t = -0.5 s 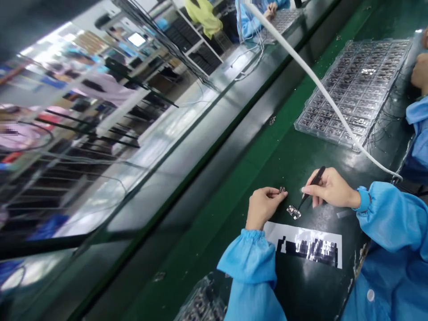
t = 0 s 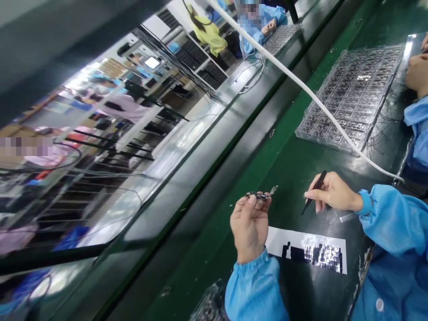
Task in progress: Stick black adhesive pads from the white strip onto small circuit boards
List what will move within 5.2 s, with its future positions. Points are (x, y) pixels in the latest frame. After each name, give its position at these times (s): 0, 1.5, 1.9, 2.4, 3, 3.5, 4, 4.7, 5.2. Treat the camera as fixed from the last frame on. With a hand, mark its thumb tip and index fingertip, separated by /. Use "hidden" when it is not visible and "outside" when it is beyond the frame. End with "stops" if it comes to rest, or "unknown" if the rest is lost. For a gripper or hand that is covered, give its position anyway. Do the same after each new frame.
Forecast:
black tweezers: (314, 192) (299, 216) (299, 216) (300, 217) (307, 206) (303, 203) (323, 215) (322, 221) (321, 221)
white strip of black pads: (306, 250) (306, 250) (306, 250) (306, 250) (306, 250) (306, 250) (294, 242) stops
small circuit board: (259, 195) (276, 257) (273, 257) (274, 256) (254, 257) (200, 260) stops
left hand: (258, 197)/(254, 197) (301, 243)/(303, 236) (301, 242)/(302, 236) (299, 239)/(302, 238) (269, 240)/(273, 239) (235, 250)/(228, 248) (319, 255)/(313, 243) (327, 257)/(323, 243) (328, 258)/(323, 243)
right hand: (300, 199)/(310, 197) (284, 229)/(297, 220) (284, 228)/(297, 220) (285, 230)/(297, 222) (292, 218)/(294, 216) (291, 213)/(295, 210) (313, 232)/(320, 221) (314, 231)/(319, 225) (313, 232)/(318, 227)

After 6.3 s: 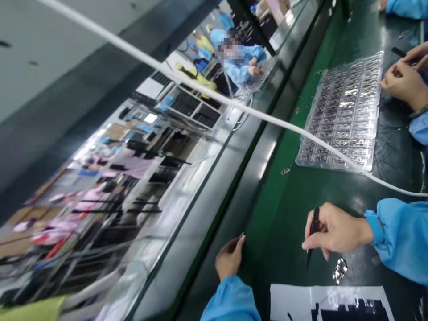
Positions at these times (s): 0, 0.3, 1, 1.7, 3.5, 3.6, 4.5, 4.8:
black tweezers: (312, 235) (314, 231) (325, 272) (326, 278) (322, 239) (320, 235) (334, 269) (335, 270)
white strip of black pads: (330, 305) (330, 305) (330, 305) (330, 305) (330, 305) (330, 305) (329, 295) (328, 296)
small circuit board: (241, 236) (221, 253) outside outside hidden hidden outside outside
left hand: (246, 234)/(245, 238) (222, 250)/(228, 252) (339, 308)/(342, 297) (348, 316)/(346, 297) unknown
right hand: (299, 254)/(311, 243) (300, 253)/(312, 240) (314, 301)/(324, 276) (323, 320)/(329, 289) (312, 250)/(315, 246) (311, 248)/(314, 244) (329, 287)/(336, 281) (330, 285)/(336, 282)

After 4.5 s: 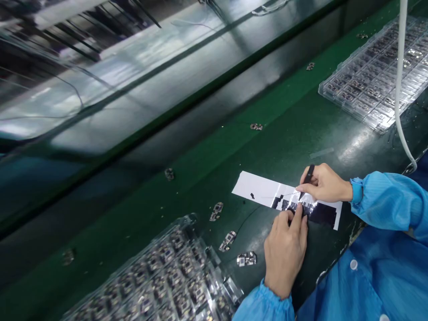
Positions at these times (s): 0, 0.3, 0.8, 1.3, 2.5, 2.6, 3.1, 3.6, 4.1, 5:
black tweezers: (306, 181) (307, 182) (306, 183) (307, 183) (318, 143) (321, 142) (310, 169) (305, 177) (304, 179) (308, 181)
small circuit board: (256, 127) (256, 127) (256, 127) (256, 127) (186, 103) (179, 117) (294, 196) (291, 197) stops
left hand: (303, 220)/(301, 205) (303, 219)/(300, 206) (304, 219)/(299, 206) (304, 218)/(300, 205) (181, 114)/(179, 121) (168, 125)/(166, 140) (296, 201)/(291, 196) (297, 203)/(292, 195) (299, 206)/(291, 194) (293, 203)/(289, 198)
right hand: (295, 190)/(303, 189) (297, 189)/(303, 190) (297, 192)/(303, 190) (294, 192)/(303, 189) (303, 146)/(311, 150) (306, 144)/(313, 149) (295, 178)/(304, 176) (290, 184)/(300, 180) (290, 188)/(300, 184) (294, 193)/(297, 193)

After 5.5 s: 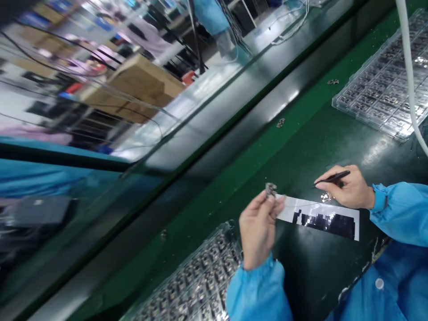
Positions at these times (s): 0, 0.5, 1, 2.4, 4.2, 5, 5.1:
black tweezers: (332, 177) (329, 177) (331, 193) (324, 194) (335, 152) (324, 183) (324, 183)
white strip of black pads: (316, 218) (316, 218) (303, 210) stops
small circuit board: (271, 190) (183, 221) stops
small circuit board: (281, 122) (281, 122) (281, 122) (281, 122) hidden (312, 208) (311, 208)
left hand: (274, 194)/(271, 191) (245, 200)/(238, 194) (324, 231)/(320, 217) (323, 229)/(319, 216) unknown
right hand: (317, 186)/(318, 186) (314, 185)/(317, 184) (319, 203)/(327, 201) (312, 206)/(320, 200) (322, 155)/(329, 158) (311, 189)/(321, 185) (311, 188)/(321, 186)

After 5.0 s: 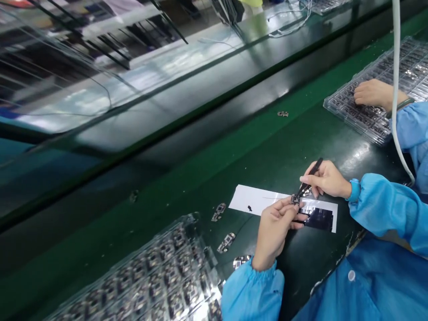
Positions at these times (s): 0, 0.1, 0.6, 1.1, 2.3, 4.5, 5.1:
black tweezers: (309, 177) (309, 178) (309, 178) (314, 178) (319, 178) (318, 168) (324, 160)
small circuit board: (296, 199) (296, 199) (297, 199) (298, 200) (176, 183) stops
small circuit board: (283, 113) (283, 113) (283, 113) (283, 113) (283, 113) (246, 137) (280, 165)
left hand: (302, 205)/(298, 200) (303, 205)/(299, 201) (303, 204)/(300, 201) (300, 201)/(299, 204) (304, 234)/(306, 225) (240, 146)/(234, 147) unknown
right hand: (296, 181)/(305, 181) (296, 182)/(305, 181) (295, 183)/(304, 182) (298, 185)/(306, 183) (306, 185)/(312, 185) (306, 170)/(314, 173) (309, 172)/(316, 171)

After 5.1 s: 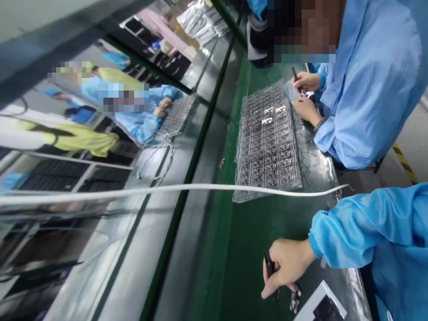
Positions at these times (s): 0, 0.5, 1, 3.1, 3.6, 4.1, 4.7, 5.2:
black tweezers: (270, 272) (279, 286) (280, 305) hidden hidden (282, 296) (298, 294) (298, 292)
white strip of black pads: (322, 305) (322, 305) (322, 305) (322, 305) (322, 305) (322, 305) (303, 313) (304, 315)
right hand: (263, 320)/(272, 296) outside/(279, 297) outside/(283, 306) unknown

